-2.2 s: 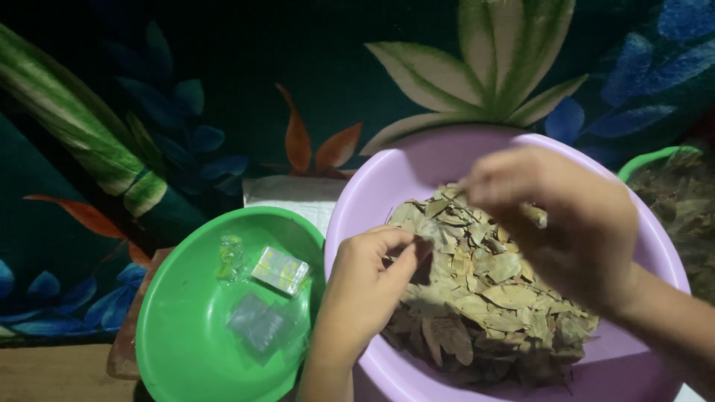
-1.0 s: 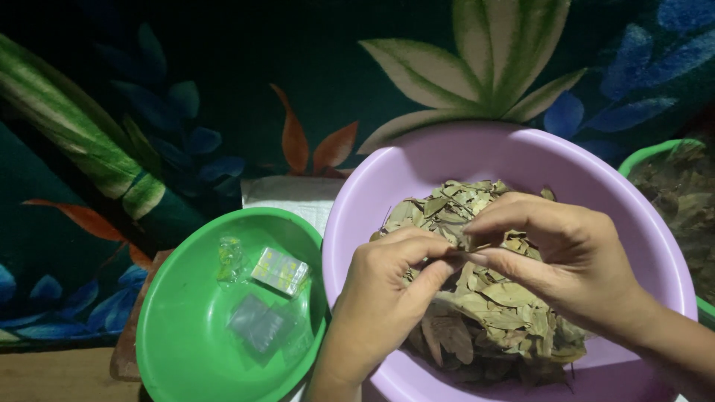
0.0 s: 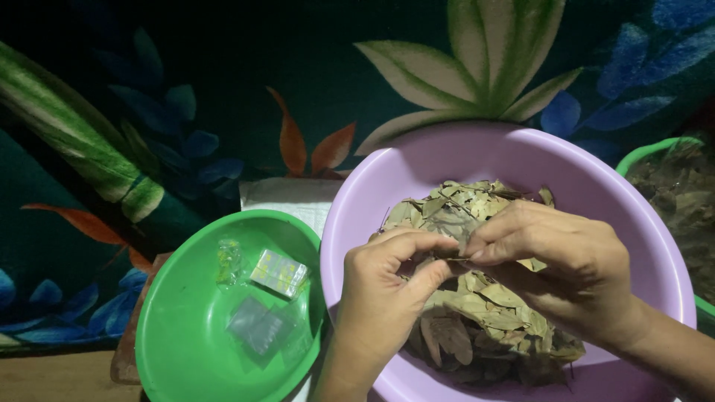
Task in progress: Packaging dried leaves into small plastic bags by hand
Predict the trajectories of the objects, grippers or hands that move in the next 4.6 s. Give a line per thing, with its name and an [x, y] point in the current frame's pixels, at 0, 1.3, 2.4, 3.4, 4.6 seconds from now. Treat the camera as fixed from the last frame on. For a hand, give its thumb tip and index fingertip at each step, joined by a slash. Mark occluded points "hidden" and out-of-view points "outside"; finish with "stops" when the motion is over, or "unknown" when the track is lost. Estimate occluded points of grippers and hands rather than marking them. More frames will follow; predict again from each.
small clear plastic bag: [440, 259] [445, 263] [458, 262] [456, 266] [464, 232]
small bunch of dried leaves: [458, 259] [465, 250] [494, 228] [469, 253] [470, 237]
left hand: [452, 264]/[455, 243] [456, 262]/[466, 251] [466, 273]/[444, 195] [463, 283]/[463, 196] [442, 237]/[406, 183]
right hand: [476, 267]/[481, 265] [470, 258]/[459, 209] [507, 228]/[512, 215] [477, 250]/[481, 239] [491, 246]/[490, 237]

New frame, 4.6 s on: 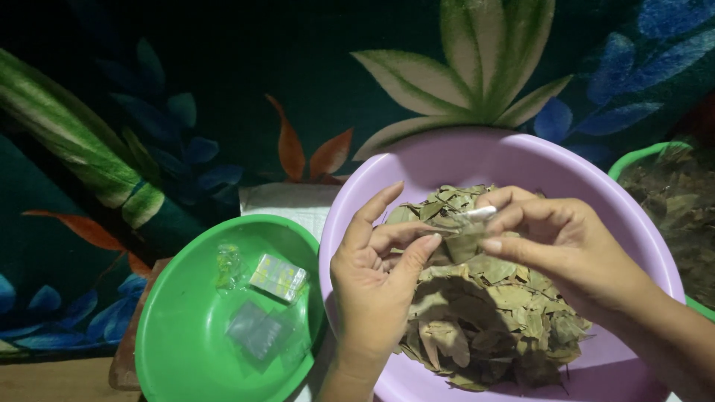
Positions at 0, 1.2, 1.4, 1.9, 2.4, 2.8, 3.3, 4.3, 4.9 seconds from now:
small clear plastic bag: [458, 234] [437, 252] [433, 243] [438, 235] [435, 253] [427, 265] [386, 273] [440, 326] [486, 319]
small bunch of dried leaves: [464, 240] [447, 245] [445, 235] [449, 226] hidden hidden hidden hidden hidden
left hand: [436, 240]/[401, 188] [458, 265]/[436, 185] [457, 262]/[424, 177] [465, 268]/[427, 178] [446, 259]/[434, 175] [448, 263]/[437, 178] [420, 235]/[408, 167] [454, 252]/[378, 168] [471, 258]/[432, 263]
right hand: [485, 248]/[484, 240] [470, 247]/[441, 241] [470, 245]/[456, 215] [479, 236]/[459, 222] [469, 270]/[437, 259] [462, 278]/[440, 281] [458, 276]/[432, 239] [456, 264]/[461, 182] [462, 272]/[460, 270]

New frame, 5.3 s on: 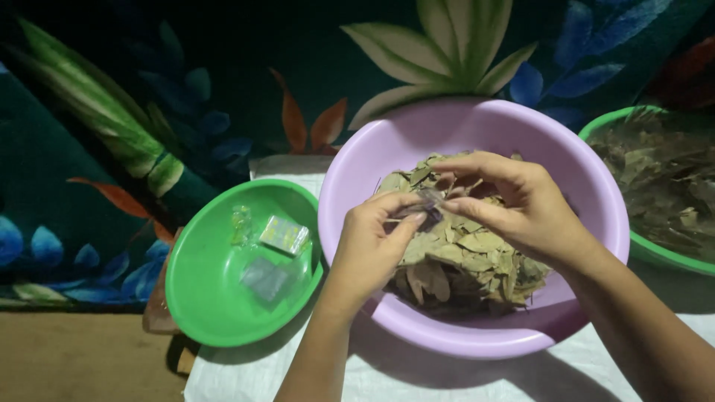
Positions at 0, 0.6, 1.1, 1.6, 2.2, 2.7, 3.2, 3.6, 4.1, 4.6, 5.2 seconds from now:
small clear plastic bag: [429, 208] [432, 208] [440, 209] [688, 152] [700, 146] [684, 121] stops
stack of dried bay leaves: hidden hidden hidden hidden hidden hidden hidden [433, 214] [464, 228] [466, 233] [487, 241]
left hand: [423, 216]/[435, 200] [421, 206]/[420, 175] [427, 226]/[432, 217] [420, 234]/[420, 207] [426, 241]/[425, 221] [401, 225]/[407, 220] [383, 262]/[379, 265] [412, 216]/[413, 195] [440, 229]/[439, 227] [446, 226]/[438, 228] [445, 247]/[482, 199]
right hand: [446, 207]/[433, 168] [448, 210]/[443, 199] [439, 211]/[435, 193] outside/[712, 108] [684, 146]/[694, 106] [436, 214]/[445, 220] [461, 280]/[433, 273] [440, 232]/[447, 235] [481, 253]/[485, 252] [478, 252]/[501, 256] [495, 254]/[490, 232]

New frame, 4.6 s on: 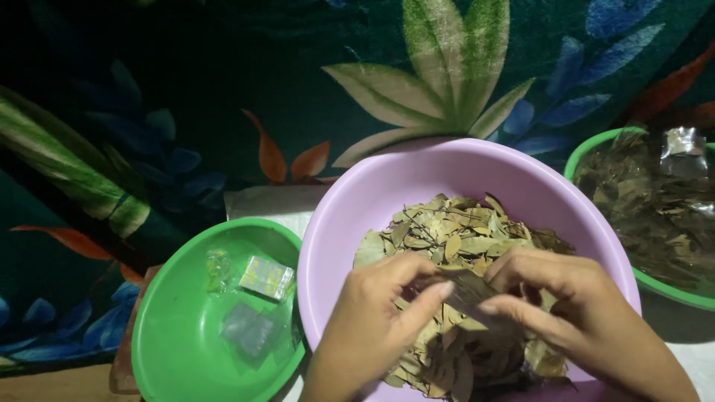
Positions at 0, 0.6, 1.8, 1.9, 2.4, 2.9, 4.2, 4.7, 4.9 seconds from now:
stack of dried bay leaves: [469, 290] [497, 307] [459, 290] [461, 296] [479, 294] [487, 299] [515, 300] [492, 285] [487, 285]
small clear plastic bag: hidden hidden hidden hidden hidden hidden [255, 309] [278, 258] [357, 270]
left hand: [449, 288]/[440, 287] [451, 316]/[488, 259] [451, 290]/[454, 237] [451, 290]/[456, 238] [480, 319]/[477, 247] [475, 311]/[476, 248] [240, 290]/[242, 299] [296, 271]/[292, 264] [359, 272]/[347, 273]
right hand: [483, 309]/[507, 312] [504, 317]/[497, 293] [490, 301]/[486, 258] [475, 322]/[477, 295] [497, 303]/[491, 293] [500, 318]/[494, 302] [544, 295]/[516, 266] [530, 307]/[492, 284] [505, 317]/[484, 285]

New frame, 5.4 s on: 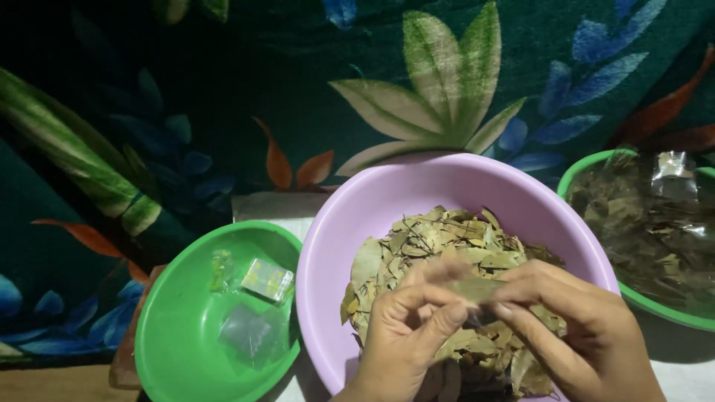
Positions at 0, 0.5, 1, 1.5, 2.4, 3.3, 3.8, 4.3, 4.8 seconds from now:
stack of dried bay leaves: [478, 294] [467, 302] [459, 282] [447, 279] [435, 268] [435, 264] [420, 236] [486, 203] [463, 242]
small clear plastic bag: [469, 310] [451, 307] [461, 306] [440, 284] [426, 271] [415, 262] [408, 247] [405, 235] [418, 249]
left hand: [468, 308]/[472, 310] [457, 325]/[438, 261] [452, 299]/[446, 295] [426, 273]/[419, 285] [420, 261]/[404, 282] [401, 251]/[398, 267] [384, 240]/[398, 246] [382, 243]/[393, 239] [387, 248]/[398, 242]
right hand: [496, 309]/[492, 317] [490, 309]/[477, 303] [486, 301]/[490, 313] [469, 270]/[454, 266] [440, 254]/[444, 270] [434, 231]/[462, 275] [405, 270]/[403, 236] [513, 215]/[512, 191] [494, 246]/[477, 230]

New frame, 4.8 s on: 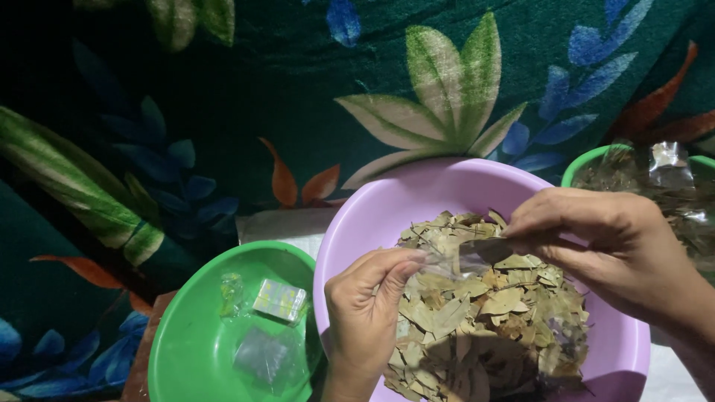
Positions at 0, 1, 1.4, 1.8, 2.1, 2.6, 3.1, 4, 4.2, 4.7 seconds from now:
stack of dried bay leaves: [488, 250] [411, 270] [391, 263] [410, 260] [412, 265] [421, 268] [419, 271] [418, 281] [414, 281] [414, 286]
small clear plastic bag: [445, 261] [406, 278] [393, 263] [410, 260] [413, 264] [421, 271] [420, 273] [420, 280] stops
few dried bay leaves: hidden hidden hidden hidden [461, 235] [442, 272] [440, 266] [440, 268] [442, 266] [436, 273]
left hand: [414, 263]/[422, 255] [436, 272]/[426, 242] [404, 263]/[368, 210] [391, 264]/[413, 250] [436, 276]/[435, 266] [434, 275]/[441, 271] [431, 271]/[438, 281] [444, 278]/[443, 261] [437, 277]/[439, 265] [443, 280]/[439, 278]
right hand: [520, 252]/[501, 237] [431, 267]/[416, 262] [457, 280]/[445, 277] [447, 292]/[445, 289] [456, 241]/[462, 241] [453, 288]/[446, 277] [441, 296]/[418, 242] [447, 272]/[449, 271] [451, 268]/[460, 271] [453, 273]/[458, 266]

